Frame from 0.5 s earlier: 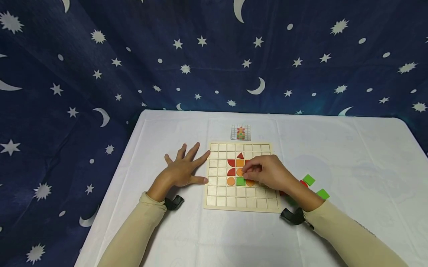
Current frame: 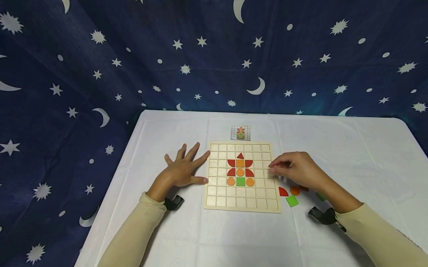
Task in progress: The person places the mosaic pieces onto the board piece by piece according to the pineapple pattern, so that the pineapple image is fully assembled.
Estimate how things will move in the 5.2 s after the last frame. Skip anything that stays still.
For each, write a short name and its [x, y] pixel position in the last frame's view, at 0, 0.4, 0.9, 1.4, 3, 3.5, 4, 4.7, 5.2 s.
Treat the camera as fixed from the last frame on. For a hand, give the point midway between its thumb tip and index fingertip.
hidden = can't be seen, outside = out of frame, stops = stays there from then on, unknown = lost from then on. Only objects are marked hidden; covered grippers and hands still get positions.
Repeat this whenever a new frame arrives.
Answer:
orange circle tile: [295, 191] [295, 191] hidden hidden [291, 183] [270, 180] [252, 185] [242, 192] [240, 191]
right hand: [272, 172] [285, 182] [285, 193] [285, 192] [291, 188] [269, 181] [254, 186] [245, 192] [242, 192]

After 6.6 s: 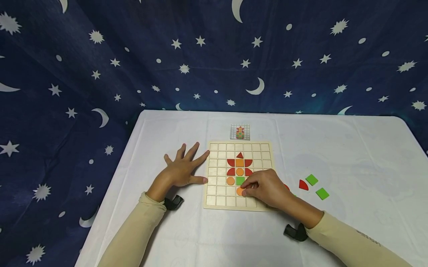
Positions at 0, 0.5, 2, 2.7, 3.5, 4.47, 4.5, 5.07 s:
red quarter-circle tile: [303, 185] hidden [289, 186] [255, 199] [250, 202] stops
right hand: [244, 193] [276, 180] [290, 191] [258, 200] [252, 203] [274, 185] [277, 185] [284, 190]

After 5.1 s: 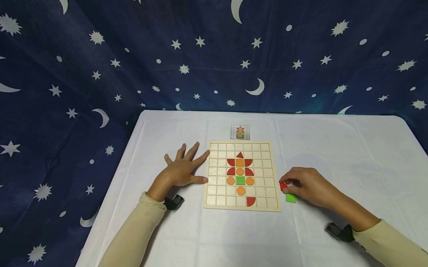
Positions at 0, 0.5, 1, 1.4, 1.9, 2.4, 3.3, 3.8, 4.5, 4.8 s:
red quarter-circle tile: [283, 187] [279, 179] [245, 190] [234, 196] [231, 198] stops
right hand: [284, 189] [277, 185] [247, 193] [235, 197] [232, 198] [232, 198] [233, 199] [231, 202] [257, 192] [284, 197]

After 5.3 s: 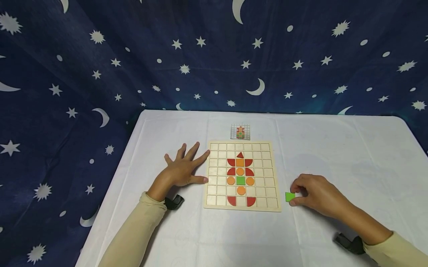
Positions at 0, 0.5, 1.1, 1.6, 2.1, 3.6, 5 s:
green square tile: [290, 197] [281, 194] [252, 198] [242, 199] stops
green square tile: [322, 193] [322, 193] [322, 193] [322, 193] [322, 193] hidden [306, 186]
right hand: [293, 201] [284, 197] [256, 198] [247, 200] [244, 201] [294, 179] [306, 189]

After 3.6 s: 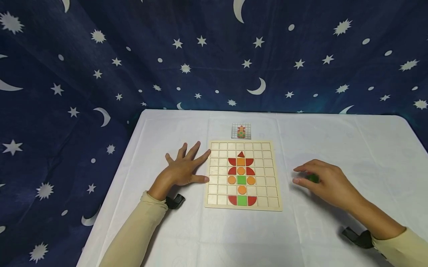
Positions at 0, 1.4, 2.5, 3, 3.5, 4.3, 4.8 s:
green square tile: hidden [307, 185] [274, 187] [260, 187] [254, 189] stops
right hand: [295, 178] [307, 188] [277, 187] [263, 188] [257, 190] stops

